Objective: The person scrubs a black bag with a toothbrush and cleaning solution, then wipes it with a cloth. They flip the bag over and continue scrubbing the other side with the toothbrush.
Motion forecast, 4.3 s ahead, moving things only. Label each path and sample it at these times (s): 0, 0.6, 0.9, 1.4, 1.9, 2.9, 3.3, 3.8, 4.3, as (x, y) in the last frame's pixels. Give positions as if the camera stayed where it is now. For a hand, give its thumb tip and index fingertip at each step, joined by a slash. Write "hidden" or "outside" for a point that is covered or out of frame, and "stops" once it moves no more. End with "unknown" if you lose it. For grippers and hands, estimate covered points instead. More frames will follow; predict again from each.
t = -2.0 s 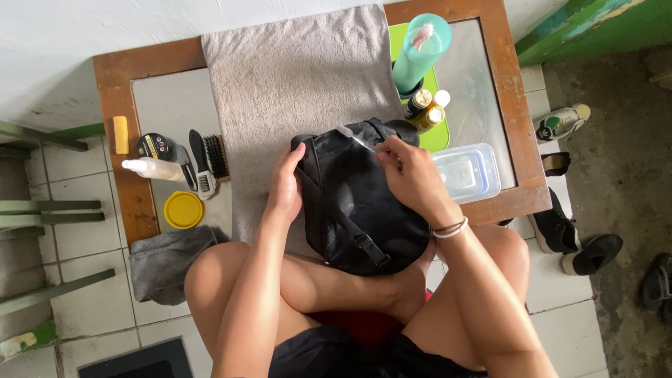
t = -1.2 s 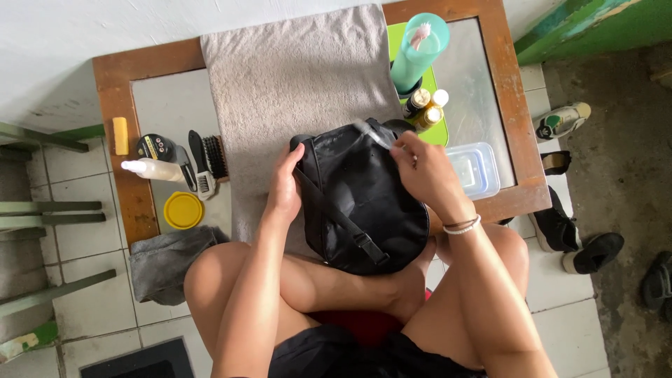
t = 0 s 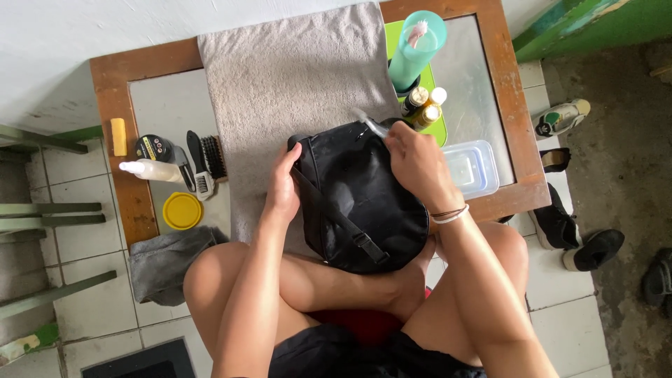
white toothbrush: (384, 134) (360, 148) (346, 155) (337, 162) (342, 166) (345, 168) (350, 161) (357, 162) (374, 150)
left hand: (303, 145)/(305, 131) (302, 142)/(303, 131) (299, 137)/(296, 130) (291, 145)/(290, 139) stops
right hand: (390, 142)/(389, 142) (370, 152)/(364, 150) (354, 156)/(350, 159) (352, 165)/(349, 168) (356, 173)/(354, 172) (357, 173)/(357, 174) (364, 168)/(362, 168) (370, 161)/(368, 164) (384, 156)/(384, 154)

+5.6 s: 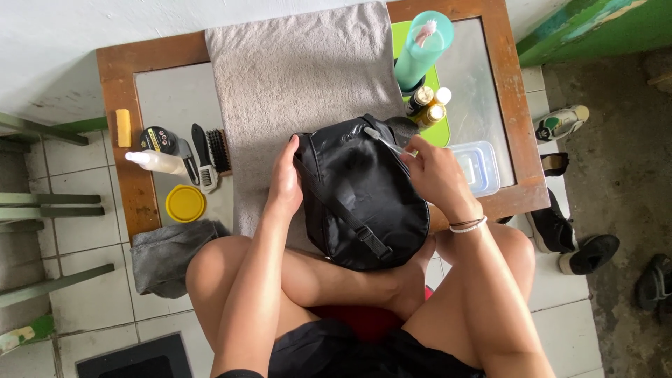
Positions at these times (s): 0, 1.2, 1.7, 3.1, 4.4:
white toothbrush: (396, 148) (461, 176) (454, 184) (354, 152) (347, 160)
left hand: (295, 140)/(296, 136) (291, 137)/(298, 137) (291, 135)/(301, 137) (306, 127)/(302, 124) (292, 138)/(299, 134)
right hand: (406, 158)/(408, 153) (473, 183)/(479, 186) (461, 184)/(464, 185) (370, 160)/(360, 149) (362, 163)/(353, 167)

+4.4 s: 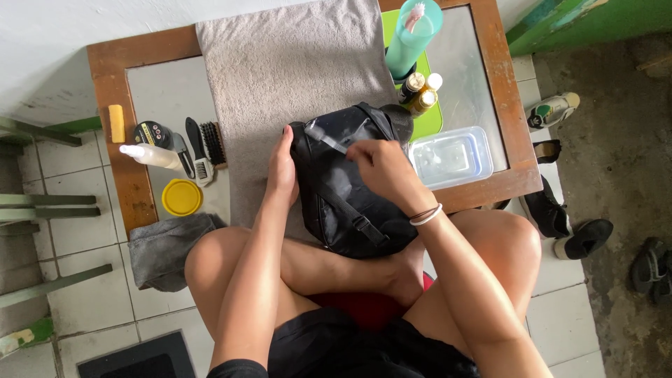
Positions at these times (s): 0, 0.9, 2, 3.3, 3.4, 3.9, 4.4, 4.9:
white toothbrush: (340, 148) (347, 147) (348, 144) (333, 139) (330, 140) (333, 150) (326, 158) (366, 144)
left hand: (286, 129)/(292, 127) (289, 127)/(292, 131) (297, 131)/(296, 140) (298, 133)/(291, 134) (297, 133)/(290, 134) (293, 135)/(296, 140) (293, 134)/(296, 148) (293, 134)/(297, 146)
right hand: (356, 151)/(347, 155) (358, 153)/(357, 159) (354, 150)/(360, 164) (346, 147)/(342, 154) (346, 147)/(339, 157) (343, 157)/(341, 171) (341, 164)/(333, 177) (372, 150)/(371, 162)

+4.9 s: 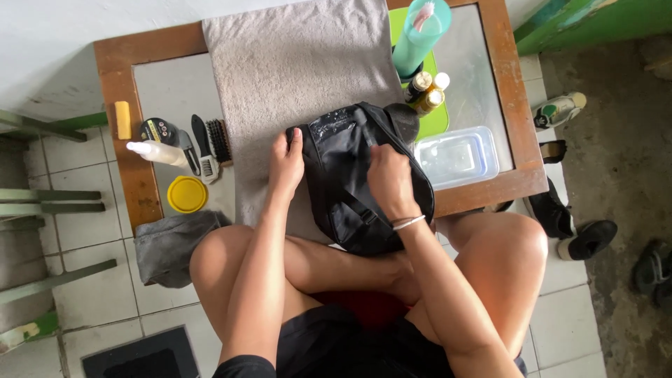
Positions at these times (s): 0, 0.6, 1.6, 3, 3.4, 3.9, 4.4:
white toothbrush: (371, 144) (371, 148) (333, 164) (370, 144) (376, 141) (371, 147) (357, 150)
right hand: (376, 151)/(375, 162) (373, 158)/(373, 167) (344, 167)/(339, 187) (377, 151)/(374, 165) (380, 147)/(381, 164) (376, 152)/(378, 166) (366, 156)/(366, 165)

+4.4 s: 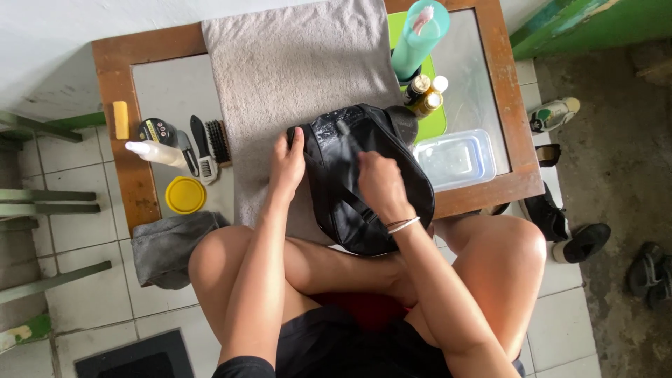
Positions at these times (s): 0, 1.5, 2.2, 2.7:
black bag with buckle strap: (363, 178) (373, 187) (380, 187) (379, 186)
white toothbrush: (355, 150) (402, 137) (404, 134) (388, 142)
left hand: (300, 130)/(303, 141) (339, 166)/(333, 142) (342, 174)/(337, 152) (336, 172)/(330, 155)
right hand: (364, 156)/(363, 165) (412, 153)/(406, 136) (416, 143)/(410, 130) (403, 162)/(391, 142)

